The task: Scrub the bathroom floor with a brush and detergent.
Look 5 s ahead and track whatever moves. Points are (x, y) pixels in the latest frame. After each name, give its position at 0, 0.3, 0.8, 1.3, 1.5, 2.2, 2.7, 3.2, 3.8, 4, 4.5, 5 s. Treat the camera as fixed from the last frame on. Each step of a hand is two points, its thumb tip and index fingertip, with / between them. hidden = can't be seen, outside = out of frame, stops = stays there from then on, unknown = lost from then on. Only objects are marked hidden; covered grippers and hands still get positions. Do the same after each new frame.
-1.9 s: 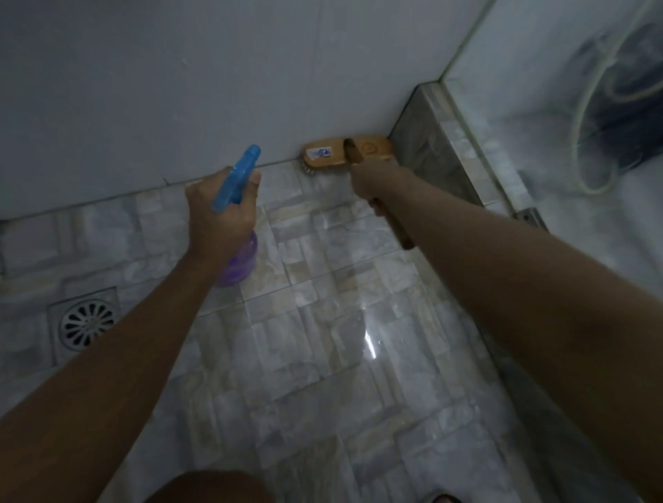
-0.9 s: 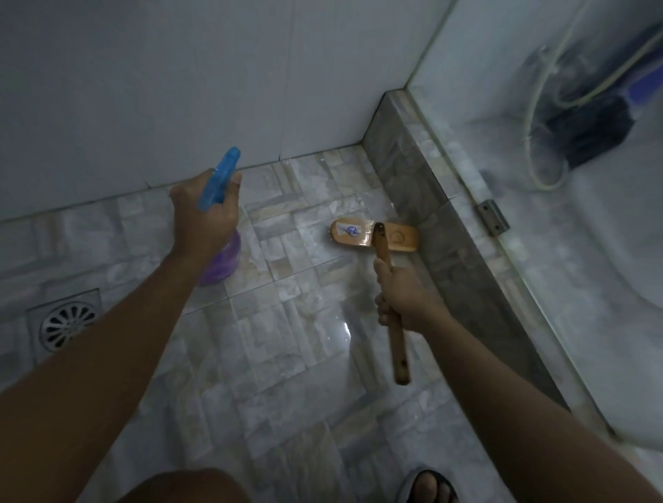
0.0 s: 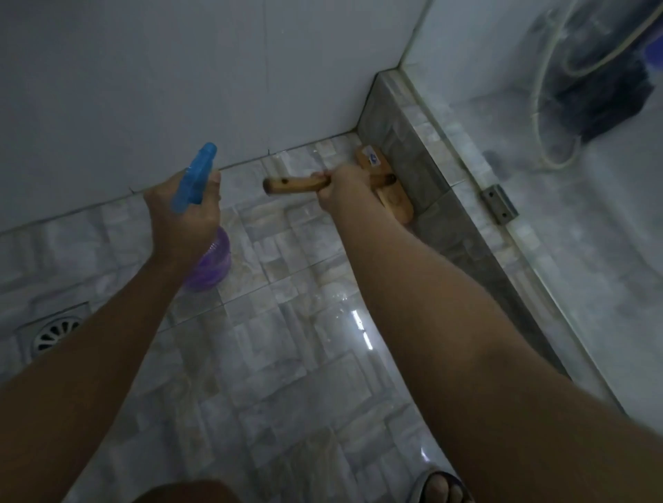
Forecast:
wooden scrub brush: (382, 183) (408, 217) (402, 225) (333, 148) (336, 169) (359, 255) (428, 354) (454, 386) (352, 280) (379, 330) (401, 333) (489, 478)
purple spray bottle with blue nozzle: (210, 255) (211, 252) (210, 255) (210, 251) (209, 254) (192, 275) (236, 413) (274, 434) (222, 399) (219, 395) (225, 399) (330, 437)
left hand: (215, 170)/(211, 194) (215, 167)/(209, 195) (218, 167)/(213, 195) (220, 161)/(222, 176) (218, 167)/(217, 179) (305, 240)/(269, 243) (343, 360)/(304, 361) (370, 379)/(338, 380) (277, 308)/(256, 330) (278, 303)/(255, 323) (296, 315)/(272, 332) (419, 392)/(389, 390)
right hand: (345, 183)/(342, 174) (369, 221)/(368, 206) (364, 229)/(363, 223) (337, 167)/(339, 188) (356, 192)/(356, 195) (366, 265)/(384, 296) (440, 379)/(447, 391) (475, 410)/(476, 424) (366, 300)/(364, 303) (395, 356)/(400, 363) (411, 356)/(415, 361) outside

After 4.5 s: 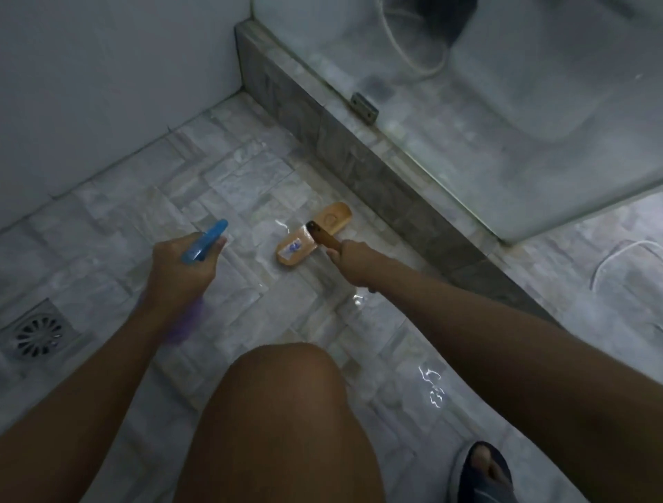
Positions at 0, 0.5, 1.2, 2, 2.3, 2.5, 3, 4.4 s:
wooden scrub brush: (319, 234) (418, 318) (426, 311) (345, 299) (241, 264) (256, 283) (178, 271) (345, 306)
purple spray bottle with blue nozzle: (185, 317) (277, 318) (294, 311) (219, 421) (189, 449) (155, 460) (126, 468) (242, 387)
left hand: (221, 239)/(208, 260) (337, 267)/(315, 273) (348, 256)/(328, 258) (227, 327)/(216, 348) (192, 345)/(178, 376) (161, 363)/(144, 380) (152, 375)/(129, 376) (305, 327)/(291, 325)
right hand: (329, 247)/(340, 255) (438, 334)/(447, 341) (442, 330)/(451, 339) (366, 312)/(381, 314) (258, 273)/(263, 274) (276, 295)/(286, 298) (198, 293)/(205, 290) (352, 330)/(365, 336)

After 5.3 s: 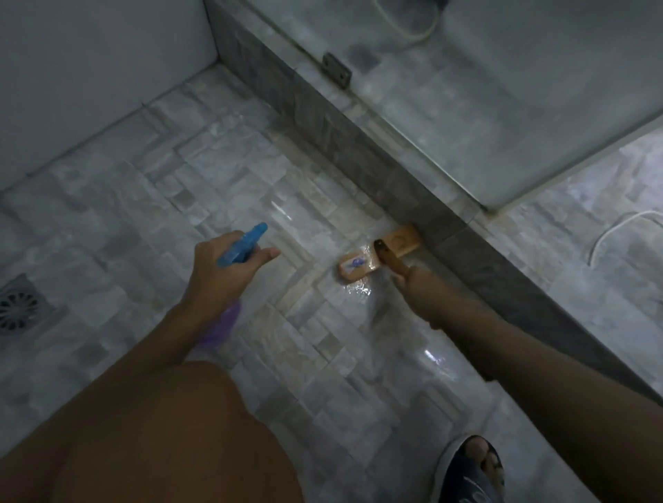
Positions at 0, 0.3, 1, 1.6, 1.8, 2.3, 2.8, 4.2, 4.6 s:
wooden scrub brush: (385, 254) (346, 222) (244, 127) (200, 111) (169, 89) (158, 87) (144, 233) (1, 255) (98, 332)
purple spray bottle with blue nozzle: (221, 320) (190, 306) (138, 268) (134, 253) (136, 255) (129, 255) (38, 407) outside outside
left hand: (276, 251)/(256, 261) (230, 226)/(208, 234) (135, 176)/(136, 206) (106, 161)/(115, 180) (120, 164)/(127, 190) (92, 165)/(98, 173) (27, 300)/(30, 333) outside outside
right hand: (392, 271)/(396, 276) (352, 239)/(363, 254) (249, 139)/(264, 160) (216, 126)/(232, 141) (192, 106)/(203, 119) (182, 104)/(189, 97) (166, 247)/(186, 250) (32, 264)/(55, 270) (125, 345)/(151, 338)

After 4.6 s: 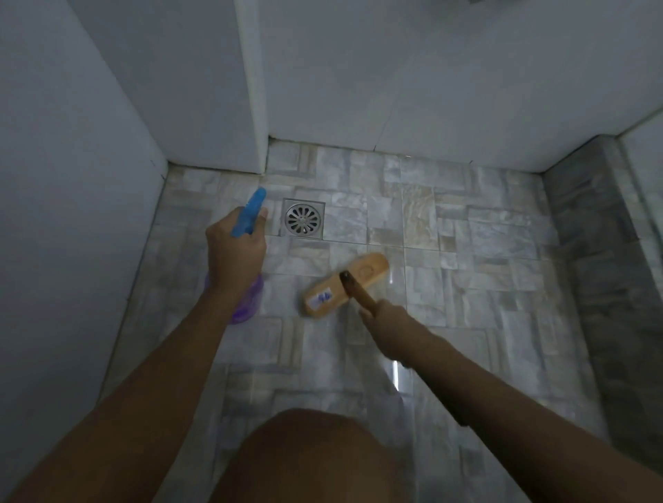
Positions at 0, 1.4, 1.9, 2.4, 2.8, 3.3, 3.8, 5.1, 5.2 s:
wooden scrub brush: (351, 285) (212, 280) (227, 312) (210, 279) (274, 306) (215, 226) (225, 305) (95, 488) (124, 482)
purple spray bottle with blue nozzle: (246, 297) (119, 422) (120, 422) (113, 430) (137, 358) (144, 366) outside outside outside
left hand: (264, 210)/(258, 230) (109, 309)/(114, 337) (112, 309)/(111, 344) (114, 317)/(106, 356) (151, 261)/(130, 283) (147, 265)/(141, 295) (136, 427)/(129, 445) outside outside
right hand: (365, 313)/(369, 320) (230, 291)/(239, 296) (245, 325)/(260, 335) (233, 302)/(237, 302) (288, 327)/(303, 337) (240, 247)/(238, 249) (251, 320)/(261, 323) (121, 499)/(148, 491) (153, 497)/(178, 481)

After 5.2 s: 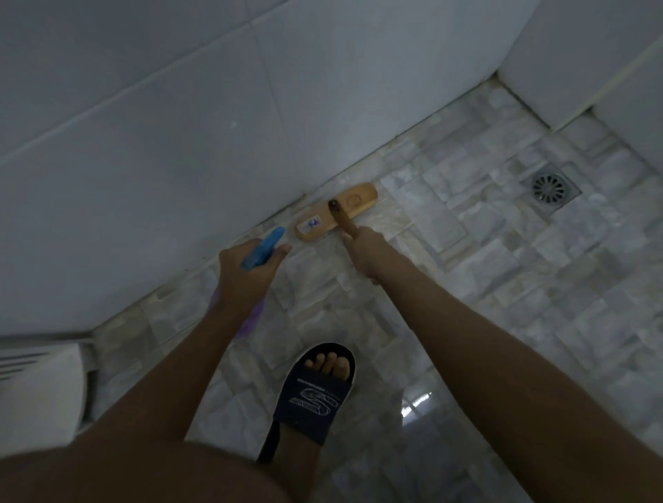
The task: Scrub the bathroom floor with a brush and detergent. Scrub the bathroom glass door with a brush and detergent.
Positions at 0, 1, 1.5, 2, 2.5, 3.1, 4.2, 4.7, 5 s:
wooden scrub brush: (339, 213) (609, 277) outside outside outside outside hidden hidden hidden
purple spray bottle with blue nozzle: (247, 313) (485, 204) (577, 286) (645, 347) (641, 343) (641, 333) hidden hidden hidden
left hand: (284, 247)/(268, 264) (559, 209)/(546, 193) outside/(657, 310) outside outside outside unknown
right hand: (344, 232)/(349, 243) (596, 284)/(582, 291) outside/(651, 412) outside outside outside/(650, 446) unknown

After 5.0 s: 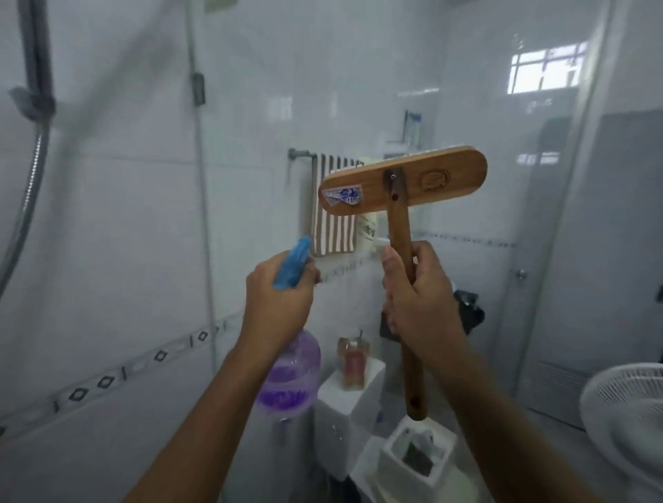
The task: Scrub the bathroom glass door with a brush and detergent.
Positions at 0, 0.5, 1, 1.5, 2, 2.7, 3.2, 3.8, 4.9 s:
wooden scrub brush: (397, 195) (501, 89) (479, 94) (475, 97) (445, 76) (454, 72) (492, 85) (449, 106) (358, 78)
purple spray bottle with blue nozzle: (290, 369) (342, 309) (329, 299) (324, 301) (311, 286) (305, 313) (311, 328) (304, 352) (213, 254)
left hand: (311, 264)/(317, 269) (396, 202)/(384, 215) (395, 181)/(382, 197) (401, 190)/(380, 210) (364, 164)/(351, 181) (352, 193)/(340, 204) (355, 197)/(347, 215) (349, 220)/(344, 234) (255, 150)/(255, 177)
right hand: (387, 250)/(385, 256) (485, 152)/(481, 175) (461, 147)/(456, 175) (458, 148)/(452, 178) (440, 110)/(431, 151) (442, 98)/(433, 135) (483, 105)/(472, 150) (444, 126)/(437, 165) (353, 93)/(357, 139)

